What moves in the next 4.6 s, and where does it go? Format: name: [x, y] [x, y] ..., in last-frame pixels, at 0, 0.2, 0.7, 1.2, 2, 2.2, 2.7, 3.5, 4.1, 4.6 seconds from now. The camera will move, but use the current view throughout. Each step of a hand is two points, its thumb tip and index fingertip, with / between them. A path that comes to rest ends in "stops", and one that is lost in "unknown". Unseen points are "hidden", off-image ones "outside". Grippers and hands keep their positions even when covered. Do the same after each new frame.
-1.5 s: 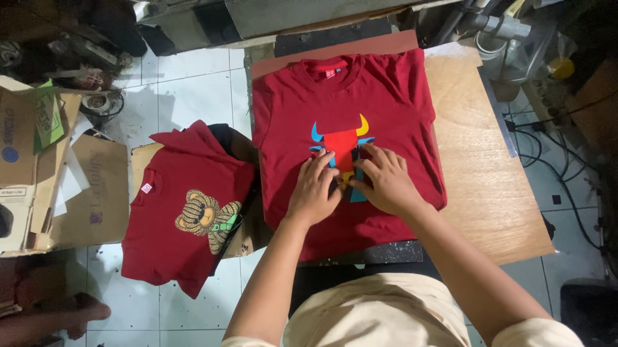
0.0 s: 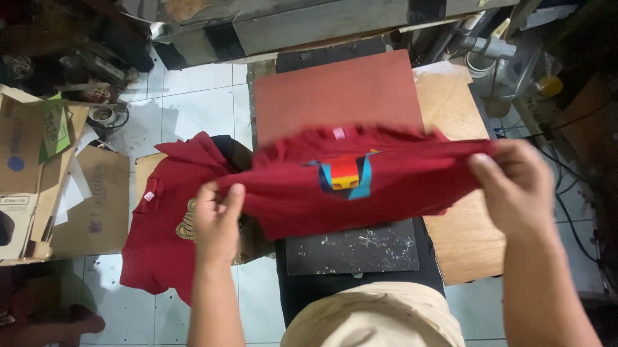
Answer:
red T-shirt with bull print: [346, 181] [347, 177] [341, 137] [343, 160] [344, 189] [347, 199] stops
left hand: [238, 188]/[233, 183] [225, 166]/[219, 161] [243, 179]/[225, 157] [268, 209]/[270, 204] [267, 233]/[267, 231] [265, 241]/[267, 239] [273, 198]/[274, 186] [334, 171]/[334, 158] [336, 171]/[332, 165] [337, 168]/[332, 165]
right hand: [477, 158]/[483, 153] [490, 129]/[500, 122] [447, 153]/[466, 143] [432, 191]/[433, 184] [450, 223]/[441, 221] [452, 224]/[449, 224] [434, 183]/[428, 173] [344, 167]/[349, 159] [345, 174]/[350, 166] [345, 165]/[349, 163]

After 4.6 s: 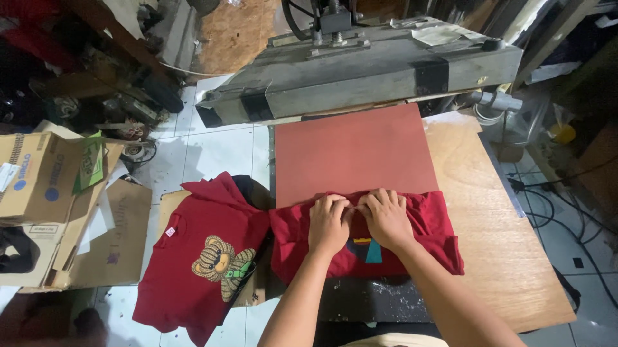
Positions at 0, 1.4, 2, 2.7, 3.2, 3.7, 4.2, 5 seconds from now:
left hand: [353, 211]/[347, 207] [346, 206]/[344, 204] [350, 211]/[348, 196] [348, 213]/[346, 201] [346, 209]/[344, 203] [333, 215]/[333, 201] [338, 218]/[347, 203] [330, 207]/[331, 198]
right hand: [361, 208]/[365, 206] [365, 204]/[367, 200] [359, 211]/[361, 198] [359, 212]/[362, 203] [362, 206]/[369, 205] [395, 214]/[393, 205] [356, 215]/[357, 207] [383, 203]/[383, 196]

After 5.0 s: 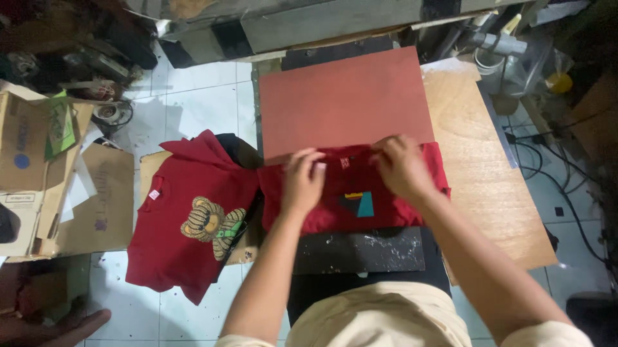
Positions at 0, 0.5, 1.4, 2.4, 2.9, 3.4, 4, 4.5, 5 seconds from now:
red T-shirt with bull print: [352, 190] [353, 191] [355, 193] [345, 146] [346, 162] [348, 161] [360, 183] [350, 150] [369, 158]
left hand: [321, 164]/[322, 155] [311, 168]/[308, 160] [310, 216]/[305, 199] [277, 197]/[282, 188] [281, 209]/[269, 200] [284, 206]/[272, 204] [227, 173]/[230, 178] [284, 175]/[286, 189] [225, 190]/[218, 158]
right hand: [377, 159]/[376, 151] [393, 158]/[395, 148] [411, 210]/[415, 196] [424, 179]/[418, 170] [429, 192]/[440, 183] [424, 197]/[434, 189] [493, 156]/[493, 117] [426, 161]/[418, 154] [521, 164]/[544, 116]

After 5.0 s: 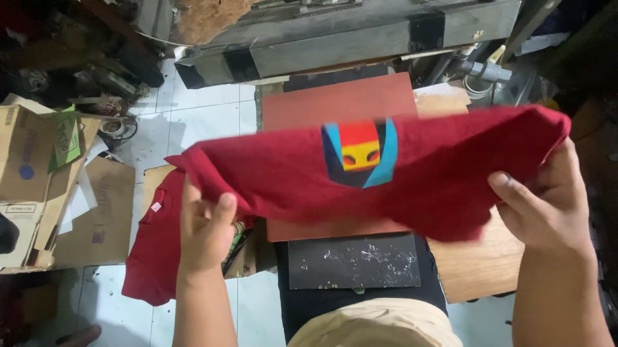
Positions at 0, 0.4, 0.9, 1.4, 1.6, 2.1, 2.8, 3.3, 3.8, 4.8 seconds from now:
red T-shirt with bull print: [362, 169] [357, 122] [343, 155] [346, 162] [343, 166] [344, 166] [344, 163] [341, 158] [342, 155] [343, 160]
left hand: [229, 196]/[223, 167] [247, 131]/[236, 98] [273, 186]/[266, 186] [283, 211]/[274, 212] [271, 216]/[265, 218] [275, 224]/[265, 231] [271, 228]/[257, 227] [338, 193]/[318, 164] stops
right hand: [500, 177]/[518, 134] [461, 118]/[485, 58] [412, 181]/[417, 176] [426, 199]/[430, 195] [427, 207]/[434, 206] [433, 219]/[447, 223] [430, 226]/[450, 221] [358, 189]/[366, 163] [358, 187]/[368, 161] [351, 194]/[356, 166]

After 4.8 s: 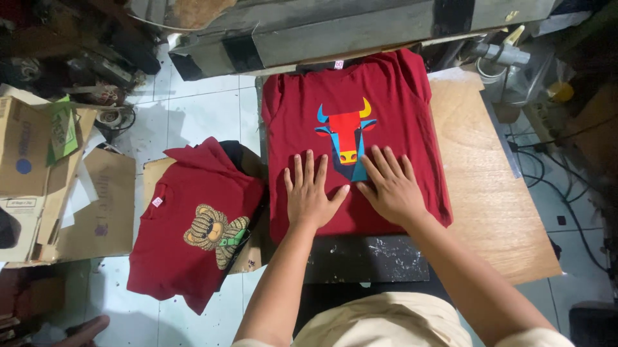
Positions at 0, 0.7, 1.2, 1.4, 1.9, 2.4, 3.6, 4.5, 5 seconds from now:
red T-shirt with bull print: [350, 152] [355, 147] [350, 130] [346, 114] [345, 110] [350, 128] hidden hidden hidden
sliding heat press tray with reddish pad: [352, 159] [352, 158] [351, 149] [348, 129] [348, 114] [361, 124] stops
heat press top with cloth-wrapped handle: [343, 27] [343, 27] [343, 27] [343, 27] [343, 27] [343, 27] [343, 27] outside outside
left hand: [347, 189]/[324, 156] [301, 237]/[296, 216] [302, 232]/[293, 213] [297, 209]/[289, 190] [298, 185]/[287, 165] [345, 190]/[341, 156] [316, 56]/[293, 6] unknown
right hand: [358, 187]/[363, 158] [415, 230]/[417, 207] [413, 223]/[415, 202] [407, 200]/[410, 179] [400, 176]/[405, 153] [343, 189]/[345, 157] [390, 15]/outside unknown

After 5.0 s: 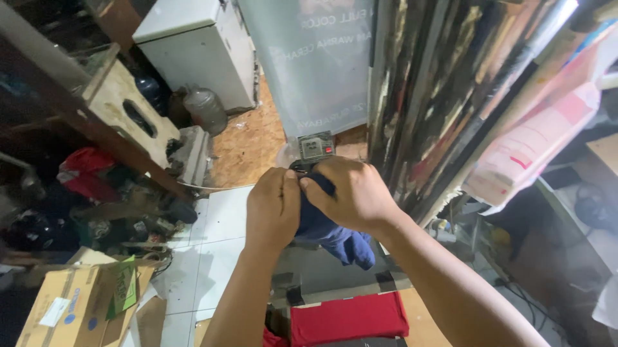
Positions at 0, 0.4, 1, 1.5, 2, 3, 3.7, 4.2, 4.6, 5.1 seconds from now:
heat press top with cloth-wrapped handle: [326, 222] [331, 250] [343, 282] [343, 287] [344, 288] [343, 286] [335, 265] [336, 245] [332, 230] [332, 231]
left hand: [288, 171]/[292, 190] [295, 207]/[304, 223] outside/[336, 341] outside outside outside [326, 318]/[328, 296] [302, 220]/[310, 209] [294, 188]/[306, 180] [294, 189]/[300, 177]
right hand: [307, 184]/[319, 183] [317, 225]/[321, 215] outside/[345, 331] outside/[354, 346] outside outside [344, 328]/[337, 293] [330, 219]/[324, 203] [326, 186]/[320, 172] [326, 192]/[325, 169]

